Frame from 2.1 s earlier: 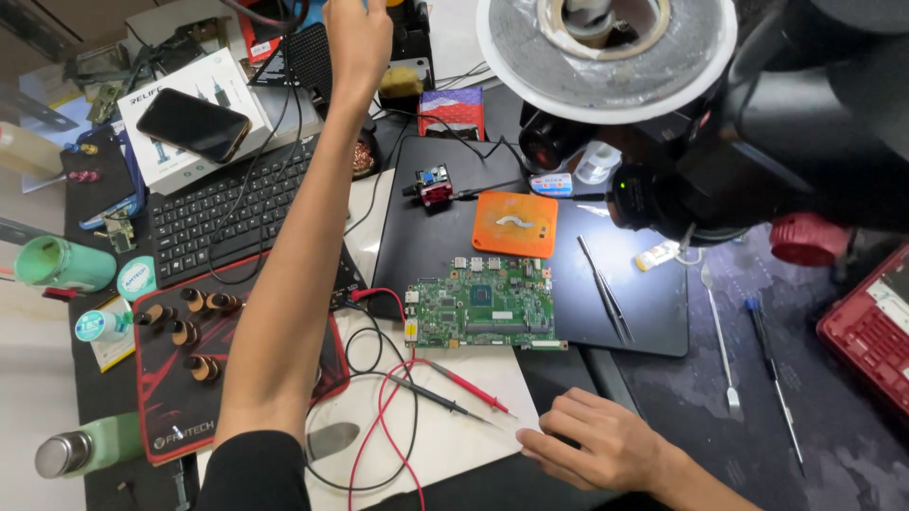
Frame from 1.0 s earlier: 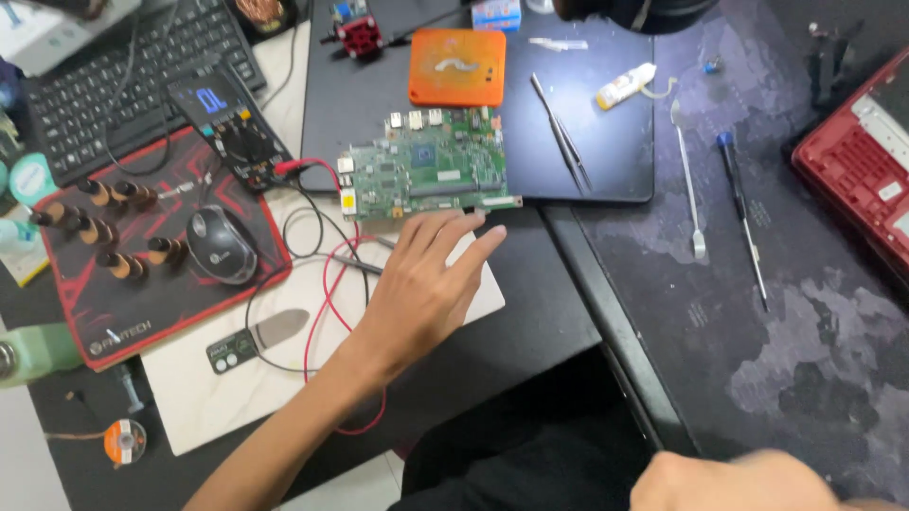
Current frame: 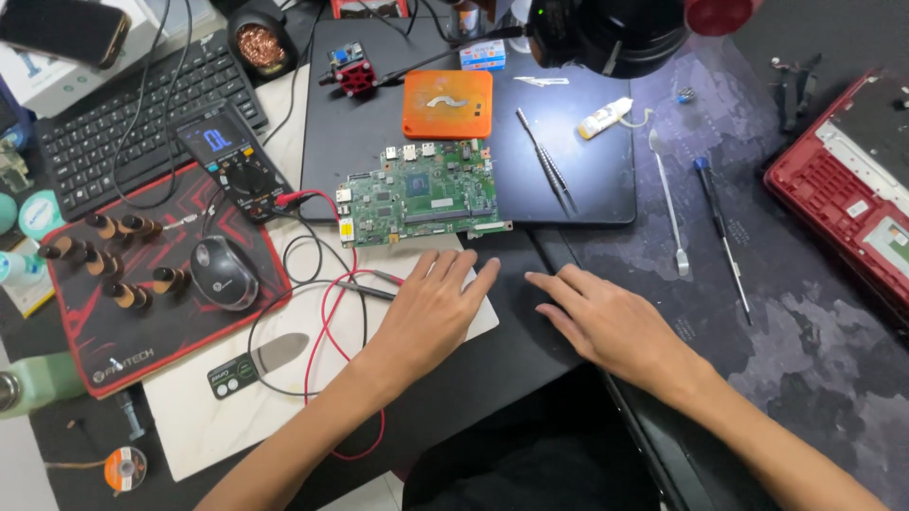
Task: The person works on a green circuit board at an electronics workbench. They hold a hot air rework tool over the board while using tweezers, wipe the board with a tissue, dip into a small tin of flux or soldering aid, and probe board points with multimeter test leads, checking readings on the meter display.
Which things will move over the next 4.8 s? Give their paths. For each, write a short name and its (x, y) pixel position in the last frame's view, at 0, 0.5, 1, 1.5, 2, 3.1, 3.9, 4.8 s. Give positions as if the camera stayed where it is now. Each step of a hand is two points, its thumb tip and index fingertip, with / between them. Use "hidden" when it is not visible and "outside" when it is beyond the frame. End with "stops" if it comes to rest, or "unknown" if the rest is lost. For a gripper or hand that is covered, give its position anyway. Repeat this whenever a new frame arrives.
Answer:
crumpled white tissue: hidden hidden hidden hidden (496, 253) (525, 291) (435, 292) outside
green dispenser bottle with metal flip lid: (34, 383) (34, 383) (34, 383) (34, 383) (34, 383) (34, 383) (34, 383) outside
left hand: (460, 300)/(487, 259) (449, 279)/(457, 253) (464, 276)/(478, 248) (464, 271)/(476, 244) (463, 274)/(484, 247) (518, 300)/(510, 293) (428, 314)/(441, 281) (25, 392)/outside
right hand: (543, 314)/(532, 278) (521, 277)/(480, 224) (532, 302)/(491, 257) (519, 283)/(484, 245) (531, 296)/(501, 255) (536, 310)/(535, 278) (473, 296)/(466, 285) (54, 426)/(56, 408)

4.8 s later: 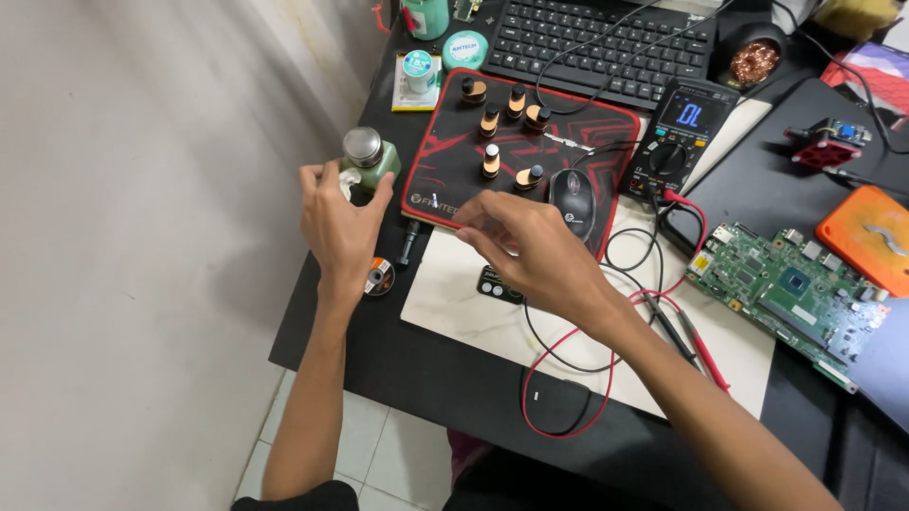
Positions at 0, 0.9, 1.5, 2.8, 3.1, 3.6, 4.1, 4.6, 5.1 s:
crumpled white tissue: (348, 182) (576, 193) (740, 202) (765, 198) (836, 207) (875, 254) (877, 269) (855, 266) (883, 267)
green dispenser bottle with metal flip lid: (371, 162) (765, 217) (812, 198) (903, 183) stops
left hand: (392, 179)/(351, 171) (765, 242)/(754, 190) (763, 222)/(750, 168) (803, 250)/(781, 139) (837, 191)/(851, 179) (842, 257)/outside (847, 266)/(864, 248) (855, 272)/(847, 253) (852, 253)/(849, 259)
right hand: (461, 235)/(464, 223) (784, 221)/(799, 191) (829, 177)/(823, 158) (898, 175)/outside (863, 256)/(873, 229) (868, 284)/outside outside/(907, 269) (892, 284)/(883, 254) (876, 289)/(905, 258)

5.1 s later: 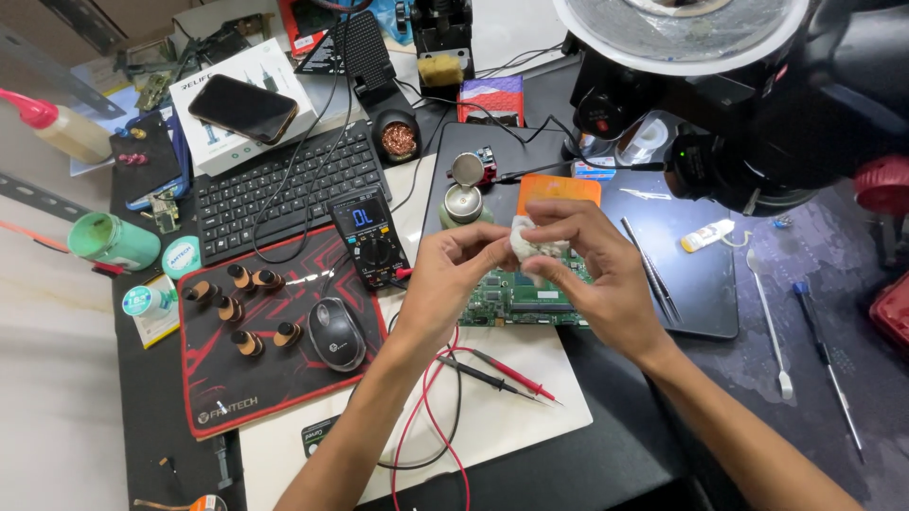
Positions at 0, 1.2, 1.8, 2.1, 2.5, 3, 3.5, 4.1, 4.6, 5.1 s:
crumpled white tissue: (531, 241) (463, 181) (463, 181) (461, 184) (461, 184) (462, 185) (463, 188) (632, 251) (605, 258) (607, 259)
left hand: (511, 242)/(520, 241) (478, 231)/(447, 198) (480, 232)/(447, 201) (478, 233)/(447, 200) (477, 233)/(447, 202) (477, 235)/(449, 202) (479, 236)/(450, 203) (506, 256)/(447, 194) (552, 339)/(519, 267) (538, 320)/(517, 266)
right hand: (532, 265)/(530, 232) (495, 222)/(464, 191) (491, 221)/(468, 199) (490, 220)/(470, 203) (490, 221)/(470, 203) (488, 222)/(470, 203) (491, 222)/(470, 204) (646, 267)/(632, 243) (625, 273)/(609, 256) (623, 286)/(608, 263)

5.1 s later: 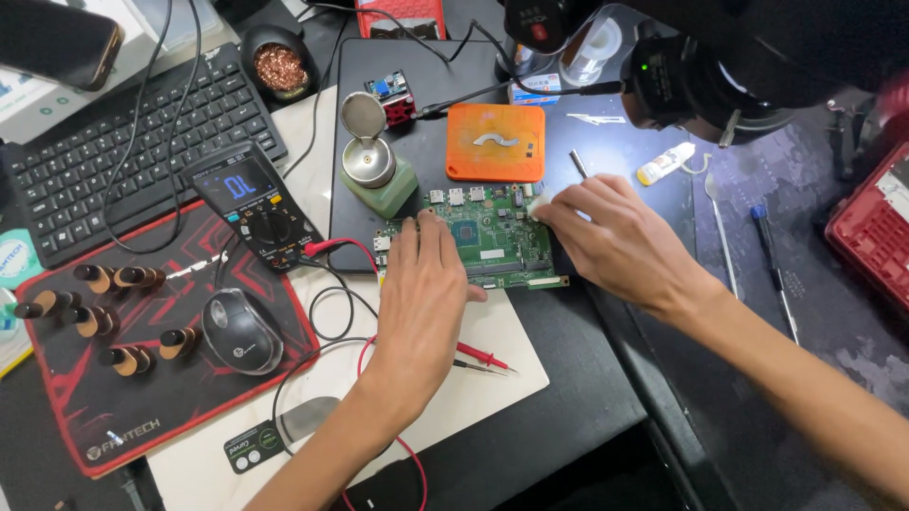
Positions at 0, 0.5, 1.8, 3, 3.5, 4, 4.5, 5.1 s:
crumpled white tissue: (538, 207) (542, 203) (526, 222) (623, 229) (527, 214) (522, 210) (514, 219) (520, 212)
right hand: (558, 237)/(540, 213) (556, 232)/(542, 214) (552, 235)/(527, 215) (625, 239)/(612, 218) (537, 234)/(529, 219) (532, 222)/(529, 210) (528, 229)/(522, 215) (539, 227)/(533, 208)

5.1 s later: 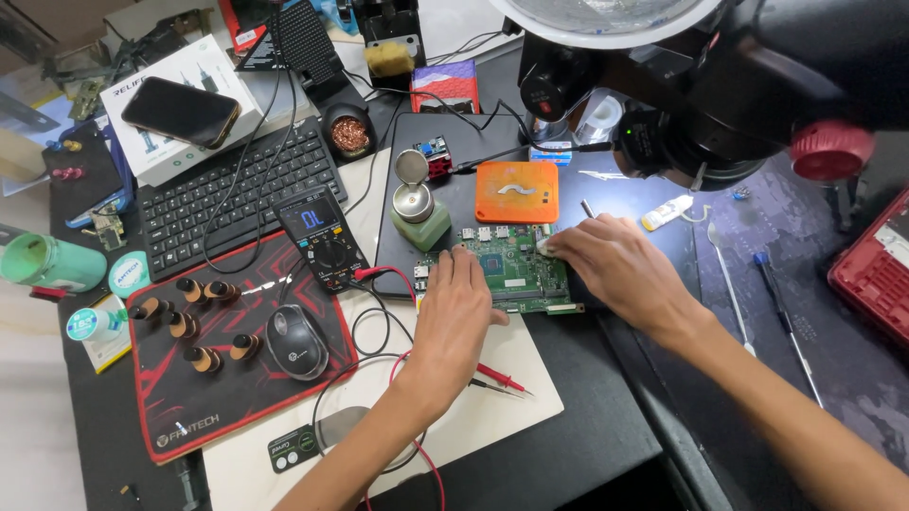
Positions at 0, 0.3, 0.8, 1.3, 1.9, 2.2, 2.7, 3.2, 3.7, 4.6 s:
crumpled white tissue: (545, 246) (544, 248) (550, 235) (550, 249) (546, 249) (549, 249) (548, 247) (554, 242) (590, 203) (613, 194)
right hand: (561, 259)/(557, 243) (556, 267)/(549, 252) (559, 251)/(559, 241) (557, 261)/(554, 250) (560, 266)/(553, 247) (570, 264)/(554, 242) (561, 266)/(554, 251) (566, 260)/(563, 250) (600, 221)/(595, 208) (635, 208)/(635, 201)

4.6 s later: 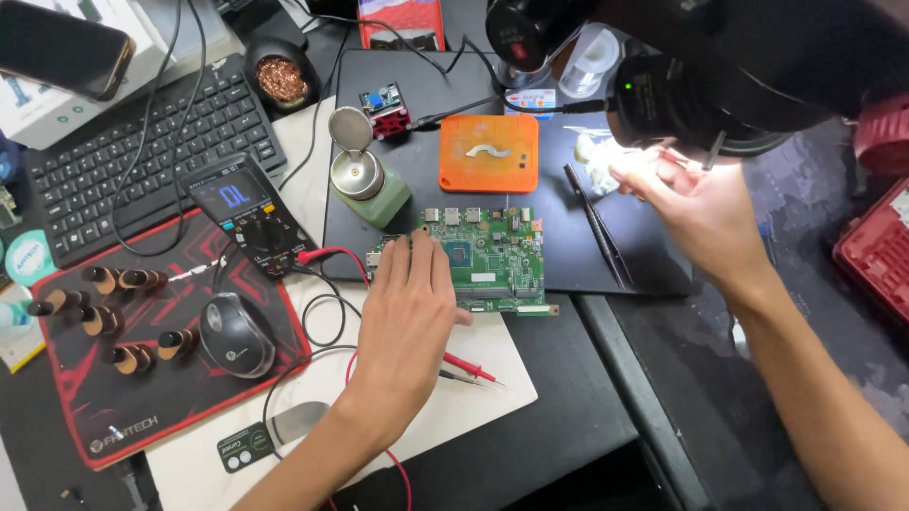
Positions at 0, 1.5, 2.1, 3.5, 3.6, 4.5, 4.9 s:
crumpled white tissue: (596, 160) (523, 239) (563, 335) (547, 299) stops
black multimeter probe: (452, 376) (452, 376) (452, 376) (452, 376) (452, 376) (452, 376) (416, 383)
left hand: (458, 305)/(430, 248) (463, 311)/(424, 256) (472, 298)/(429, 235) (470, 312)/(436, 246) (467, 314)/(438, 244) (428, 364)/(380, 347) (442, 366)/(409, 328)
right hand: (622, 179)/(622, 169) (537, 263)/(527, 242) (590, 376)/(574, 361) (569, 370)/(556, 339) (584, 359)/(577, 335) (442, 384)/(433, 341) (447, 382)/(442, 357)

